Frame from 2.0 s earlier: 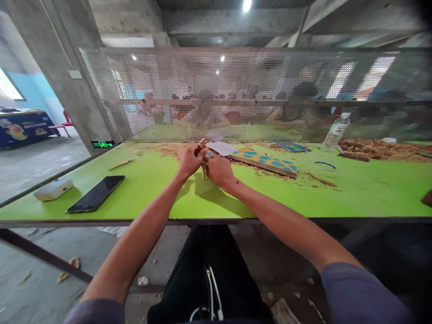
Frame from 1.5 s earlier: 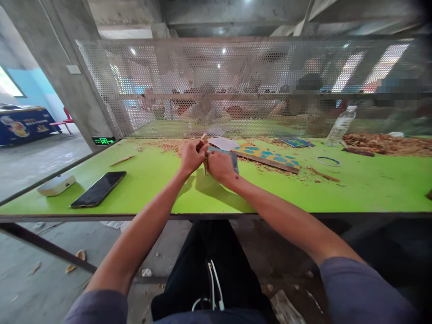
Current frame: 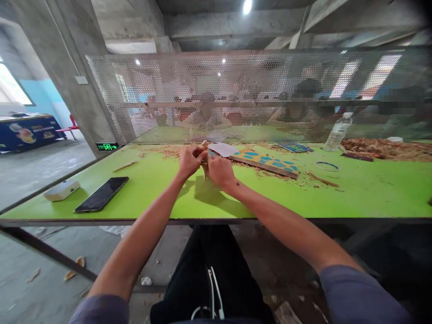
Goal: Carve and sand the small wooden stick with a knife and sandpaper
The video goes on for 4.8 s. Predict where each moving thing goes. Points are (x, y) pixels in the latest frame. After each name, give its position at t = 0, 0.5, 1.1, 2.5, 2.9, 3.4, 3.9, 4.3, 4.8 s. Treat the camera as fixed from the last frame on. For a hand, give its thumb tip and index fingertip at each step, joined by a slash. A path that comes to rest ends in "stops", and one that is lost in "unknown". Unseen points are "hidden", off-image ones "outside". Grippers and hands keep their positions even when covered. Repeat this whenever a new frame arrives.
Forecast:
gray-blue sandpaper sheet: (212, 155) (212, 154) (231, 162) (211, 153) (212, 154) (209, 157) hidden hidden hidden

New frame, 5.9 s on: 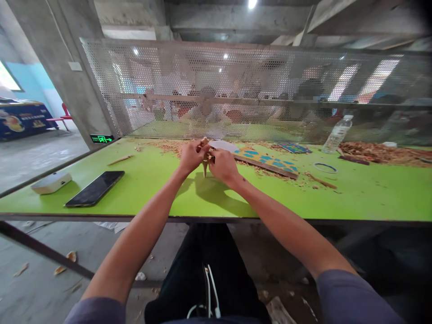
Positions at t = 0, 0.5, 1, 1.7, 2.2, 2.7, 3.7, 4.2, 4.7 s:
gray-blue sandpaper sheet: (212, 150) (209, 152) (217, 147) (219, 146) (216, 144) (217, 144) (219, 145) (220, 177) (220, 177)
left hand: (210, 146)/(206, 151) (208, 146)/(203, 151) (204, 144)/(202, 151) (213, 151)/(210, 156) (206, 147)/(202, 156) (215, 152)/(212, 159) (207, 149)/(206, 156) (207, 144)/(206, 150) (206, 148)/(210, 145)
right hand: (210, 157)/(208, 157) (207, 160)/(206, 157) (219, 155)/(215, 156) (215, 152)/(213, 155) (213, 153)/(210, 151) (220, 149)/(217, 155) (225, 149)/(219, 147) (217, 158)/(220, 161) (222, 163)/(218, 157)

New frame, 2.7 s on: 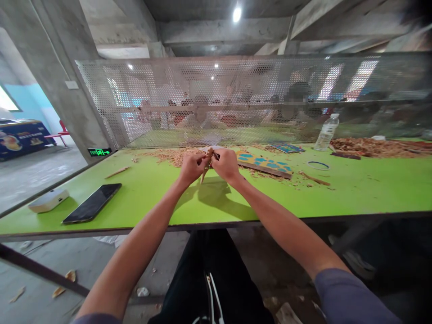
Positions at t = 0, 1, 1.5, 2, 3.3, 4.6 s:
small carved wooden stick: (207, 165) (202, 164) (195, 166) (194, 164) (188, 167) (199, 164)
gray-blue sandpaper sheet: (210, 151) (212, 151) (216, 184) stops
carving knife with dark red handle: hidden (211, 166) (211, 166) (215, 166) (214, 152) (212, 164)
left hand: (209, 158)/(207, 165) (201, 156)/(201, 163) (200, 152)/(200, 158) (199, 155)/(203, 152) (187, 138)/(197, 151) (215, 165)/(195, 168)
right hand: (213, 155)/(211, 161) (219, 155)/(213, 154) (212, 164)/(216, 167) (217, 168)/(214, 162) (212, 154)/(212, 148) (211, 164)/(213, 167)

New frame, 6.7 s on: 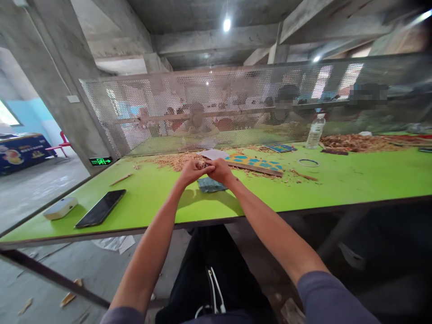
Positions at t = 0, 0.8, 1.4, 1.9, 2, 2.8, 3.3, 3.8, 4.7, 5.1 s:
small carved wooden stick: (200, 166) (199, 167) (198, 167) (197, 168) (195, 171) (193, 177) (199, 164) (199, 166) (195, 171) (199, 163)
right hand: (208, 168)/(206, 170) (209, 171)/(212, 176) (210, 166)/(210, 167) (211, 163)/(212, 163) (211, 162)/(212, 162) (210, 159)/(212, 161) (209, 166)/(208, 168) (209, 165)/(210, 166) (210, 159)/(212, 161) (210, 165)/(211, 169)

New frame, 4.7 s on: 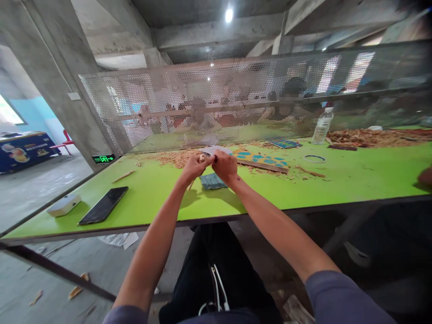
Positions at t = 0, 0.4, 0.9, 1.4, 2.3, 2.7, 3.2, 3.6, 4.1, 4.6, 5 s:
small carved wooden stick: (197, 168) (201, 160) (201, 163) (202, 163) (200, 163) (200, 163) (194, 177) (196, 177) (198, 160) stops
right hand: (213, 156)/(215, 158) (213, 162)/(214, 166) (213, 166)/(216, 170) (212, 168)/(215, 172) (213, 161)/(215, 161) (214, 159)/(216, 159) (213, 155)/(216, 157) (213, 154)/(215, 156) (212, 157)/(213, 161) (212, 160)/(212, 164) (212, 158)/(215, 159)

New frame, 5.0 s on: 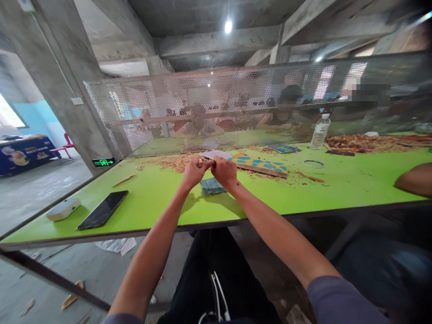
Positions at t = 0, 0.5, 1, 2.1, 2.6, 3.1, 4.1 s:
small carved wooden stick: (200, 165) (200, 166) (201, 165) (199, 163) (198, 165) (188, 164) (199, 167)
left hand: (212, 162)/(201, 170) (212, 161)/(197, 171) (214, 163)/(198, 171) (210, 159)/(200, 167) (210, 159)/(198, 167) (198, 154)/(195, 167) (213, 164)/(195, 170)
right hand: (213, 162)/(215, 163) (213, 160)/(216, 163) (212, 163)/(212, 166) (213, 162)/(215, 165) (215, 162)/(215, 165) (212, 164)/(213, 166) (210, 167)/(211, 172)

